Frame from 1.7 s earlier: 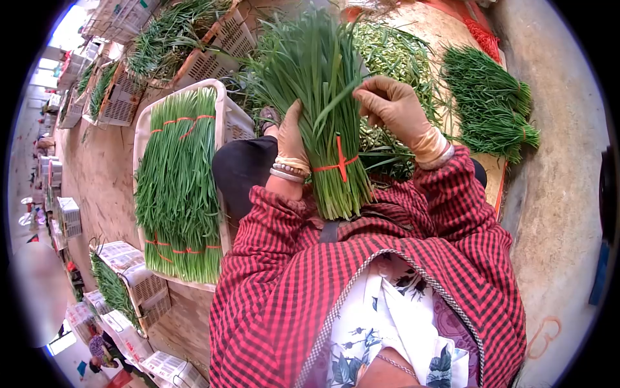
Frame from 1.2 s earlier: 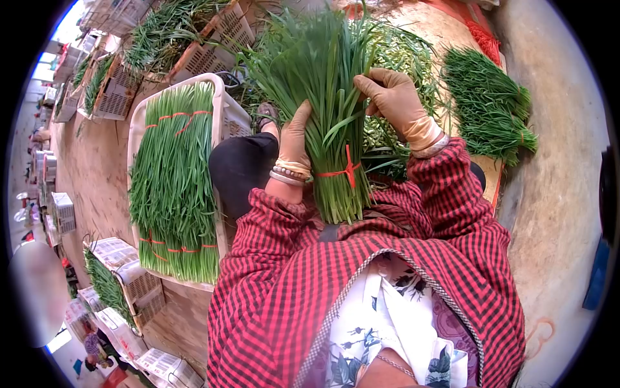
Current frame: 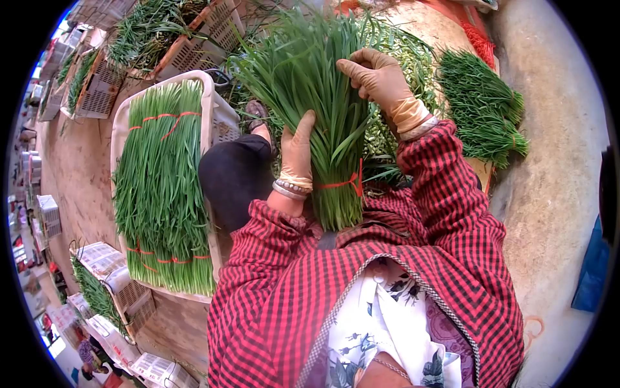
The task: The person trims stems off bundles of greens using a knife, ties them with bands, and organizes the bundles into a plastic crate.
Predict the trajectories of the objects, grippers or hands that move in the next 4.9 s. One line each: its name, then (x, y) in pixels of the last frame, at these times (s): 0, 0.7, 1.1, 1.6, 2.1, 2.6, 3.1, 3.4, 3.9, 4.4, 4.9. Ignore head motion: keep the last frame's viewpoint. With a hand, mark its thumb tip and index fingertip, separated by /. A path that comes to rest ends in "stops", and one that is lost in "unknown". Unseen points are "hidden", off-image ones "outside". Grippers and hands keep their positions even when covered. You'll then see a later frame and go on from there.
bundle of green chives tied with a red band: (325, 116) (309, 119) (317, 128) (312, 125) (327, 132) (339, 128) (331, 124) (331, 126) (326, 127) (326, 120) (324, 118)
left hand: (309, 113)/(311, 108) (281, 108)/(288, 105) (297, 110)/(296, 105) (296, 110)/(297, 104) (309, 113)/(313, 109) (331, 129)/(322, 111) (309, 119)/(321, 110) (311, 121)/(324, 114) (314, 121)/(311, 111) (304, 119)/(312, 112) (302, 123)/(311, 115)
right hand: (340, 64)/(347, 65) (425, 74)/(417, 72) (465, 53)/(465, 41) (323, 134)/(327, 124) (361, 98)/(360, 104) (491, 30)/(481, 30) (405, 105)/(397, 91) (363, 103)/(363, 85) (389, 78)/(381, 86) (367, 72)/(375, 59) (424, 68)/(430, 61)

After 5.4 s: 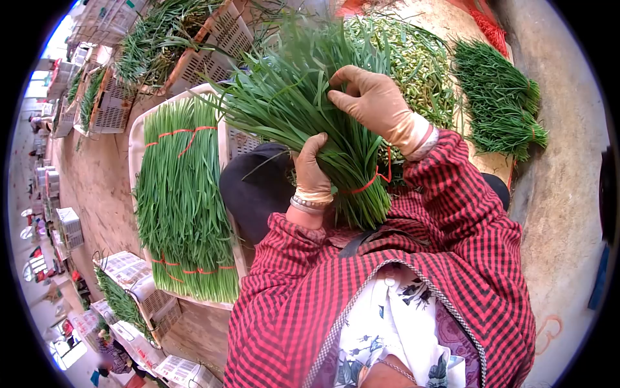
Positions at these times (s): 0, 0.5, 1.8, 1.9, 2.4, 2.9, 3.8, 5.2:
bundle of green chives tied with a red band: (327, 124) (327, 130) (322, 131) (322, 132) (310, 132) (340, 116) (332, 153) (319, 133)
left hand: (322, 137)/(328, 125) (310, 134)/(318, 123) (315, 135)/(320, 127) (304, 134)/(315, 125) (287, 129)/(297, 122) (326, 141)/(327, 143) (276, 133)/(291, 128) (286, 124)/(295, 119)
right hand: (333, 96)/(336, 85) (363, 78)/(359, 92) (333, 134)/(335, 130) (346, 126)/(344, 125) (398, 101)/(413, 72) (368, 163)/(361, 140) (379, 111)/(374, 110) (370, 116)/(374, 109)

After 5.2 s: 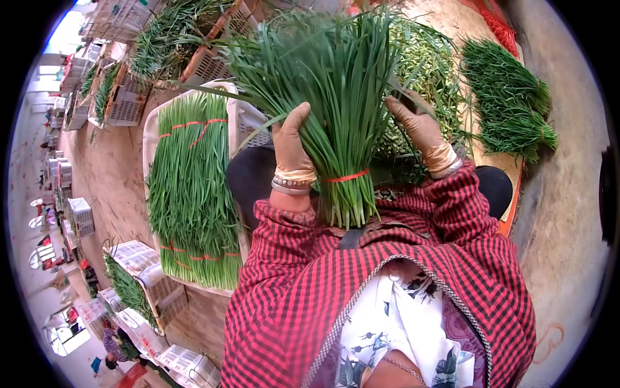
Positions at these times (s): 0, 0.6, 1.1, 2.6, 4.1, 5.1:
bundle of green chives tied with a red band: (335, 116) (344, 117) (326, 105) (418, 112) (345, 131) (346, 137)
left hand: (301, 106)/(311, 101) (324, 113)/(329, 110) (274, 103)/(298, 82) (278, 131)/(288, 123) (342, 144)/(357, 141) (339, 145)/(357, 137)
right hand: (388, 101)/(392, 96) (378, 56)/(380, 55) (360, 171)/(355, 118) (469, 135)/(468, 99) (358, 153)/(362, 143) (367, 176)/(368, 169)

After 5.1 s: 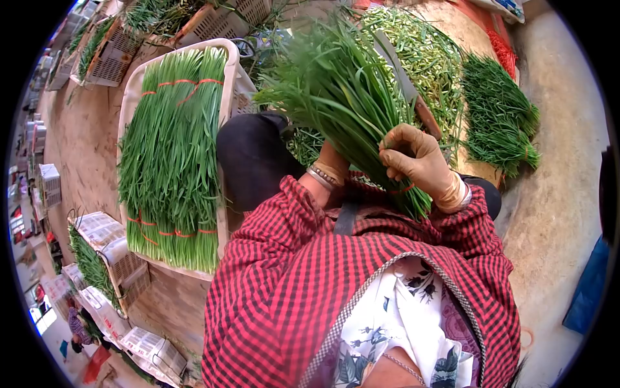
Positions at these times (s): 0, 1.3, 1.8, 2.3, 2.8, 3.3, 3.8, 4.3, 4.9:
bundle of green chives tied with a red band: (354, 116) (373, 117) hidden hidden hidden hidden (359, 127) (360, 123) (381, 114)
right hand: (384, 155)/(384, 149) (381, 43)/(382, 38) outside (308, 29)/(310, 18) (481, 64)/(479, 43) (418, 174)/(418, 166) (394, 156)/(405, 153) (417, 135)/(414, 135) (407, 170)/(405, 132)

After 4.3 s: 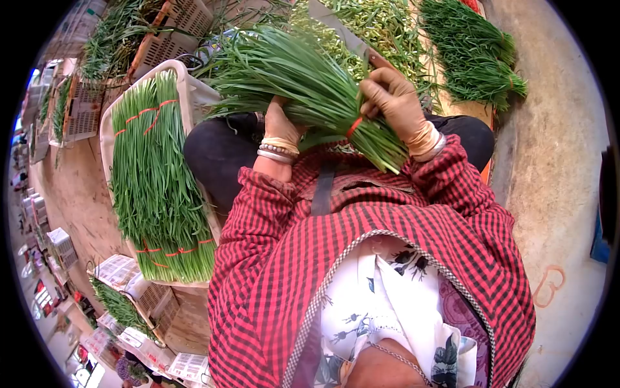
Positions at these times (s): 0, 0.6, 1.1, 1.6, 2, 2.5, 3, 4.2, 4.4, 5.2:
bundle of green chives tied with a red band: (310, 92) (319, 75) (293, 99) (277, 100) (271, 102) (267, 105) (269, 104) (265, 97) (248, 99) (319, 67)
left hand: (286, 90)/(301, 84) (259, 63)/(287, 58) (262, 76)/(301, 60) (243, 81)/(272, 62) (239, 86)/(263, 67) (238, 96)/(265, 79) (234, 91)/(261, 70) (226, 88)/(244, 71) (210, 92)/(227, 74) (294, 71)/(309, 66)
right hand: (365, 84)/(364, 85) (363, 125)/(357, 86) (347, 131)/(330, 110) (333, 116)/(335, 115) (383, 66)/(379, 54) (346, 149)/(340, 135) (354, 141)/(352, 133) (363, 147)/(363, 140) (430, 129)/(430, 126) (324, 31)/(331, 12)

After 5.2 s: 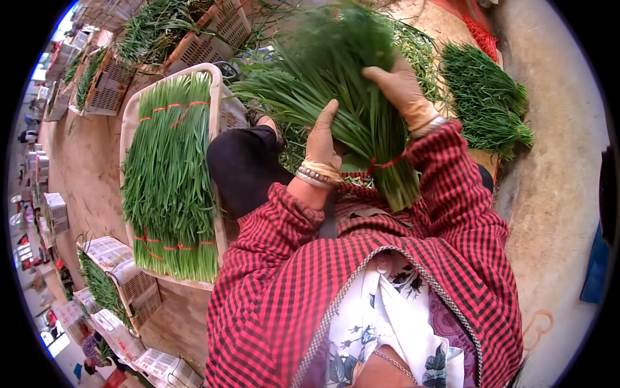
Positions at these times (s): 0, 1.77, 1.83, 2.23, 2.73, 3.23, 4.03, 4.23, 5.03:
bundle of green chives tied with a red band: (354, 102) (331, 65) (339, 61) (360, 70) (382, 63) (233, 105) (211, 110) (204, 111) (207, 96)
left hand: (331, 101)/(344, 99) (313, 78)/(325, 66) (324, 78)/(334, 64) (353, 119)/(371, 109) (266, 32)/(238, 10) (167, 99)/(186, 79) (155, 131)/(171, 104) (155, 130)/(171, 104) (163, 118)/(184, 91)
right hand: (364, 69)/(372, 53) (382, 174)/(368, 142) (379, 152)/(365, 127) (442, 68)/(417, 56) (388, 23)/outside (350, 108)/(341, 84) (254, 122)/(273, 138) (252, 116)/(263, 128) (234, 112)/(247, 106)

